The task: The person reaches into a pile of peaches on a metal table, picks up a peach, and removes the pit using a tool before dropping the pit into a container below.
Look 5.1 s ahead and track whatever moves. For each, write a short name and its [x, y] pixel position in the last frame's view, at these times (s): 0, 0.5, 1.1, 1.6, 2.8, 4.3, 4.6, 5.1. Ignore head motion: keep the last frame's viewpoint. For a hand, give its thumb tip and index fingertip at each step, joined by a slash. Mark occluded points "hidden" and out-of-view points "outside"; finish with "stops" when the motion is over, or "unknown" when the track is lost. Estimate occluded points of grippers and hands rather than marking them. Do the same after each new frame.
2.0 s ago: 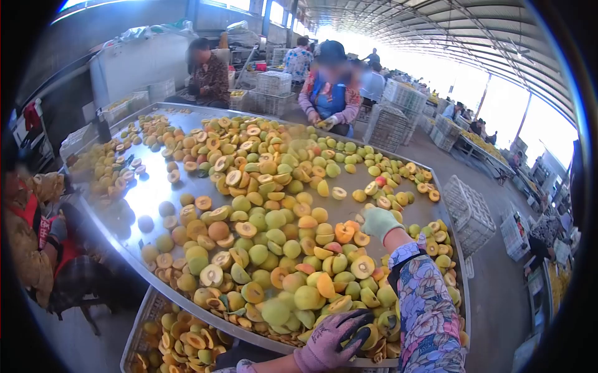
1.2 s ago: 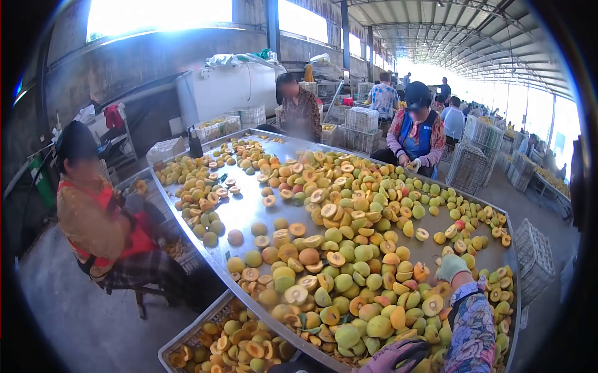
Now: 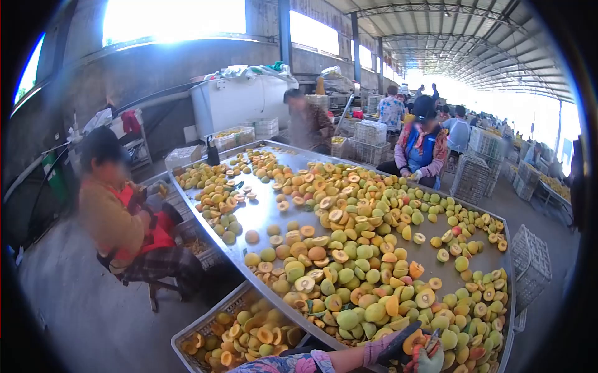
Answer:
small metal pitting tool: [433, 341] [421, 352] [409, 354] [408, 356] outside [501, 272] [494, 276] [467, 256]
left hand: [416, 350]/[426, 335] [411, 320]/[422, 325] [411, 345]/[414, 340] [418, 345]/[419, 340] [415, 355]/[425, 346] [413, 356]/[423, 344] [416, 359]/[427, 347] [414, 362]/[429, 345]
right hand: [419, 345]/[423, 341] [413, 359]/[418, 353] [402, 359]/[412, 357] [400, 361]/[395, 364] outside [501, 280]/[506, 274] [494, 284]/[497, 281] [469, 263]/[471, 257]

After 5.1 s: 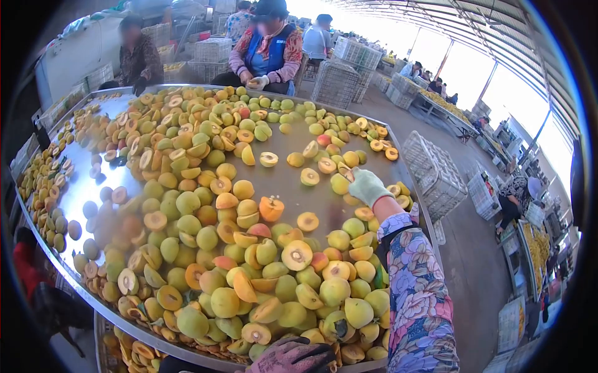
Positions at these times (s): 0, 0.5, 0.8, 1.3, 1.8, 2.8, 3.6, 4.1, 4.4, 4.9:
small metal pitting tool: [349, 175] [332, 207] [314, 211] [361, 276] [334, 371] outside outside outside outside outside
yellow peach half: hidden [318, 219] [316, 220] [344, 303] outside [256, 355] [246, 358] [237, 369] outside outside
left hand: outside/[330, 354] outside/[332, 358] outside/[328, 361] [304, 352]/[297, 305] outside/[284, 363] [234, 345]/[266, 330] [267, 366]/[259, 350] [251, 368]/[254, 354] outside/[255, 364] [234, 354]/[261, 359]
right hand: [354, 184]/[354, 175] [335, 222]/[329, 209] [322, 233]/[312, 209] [372, 283]/[346, 299] outside outside outside outside outside outside

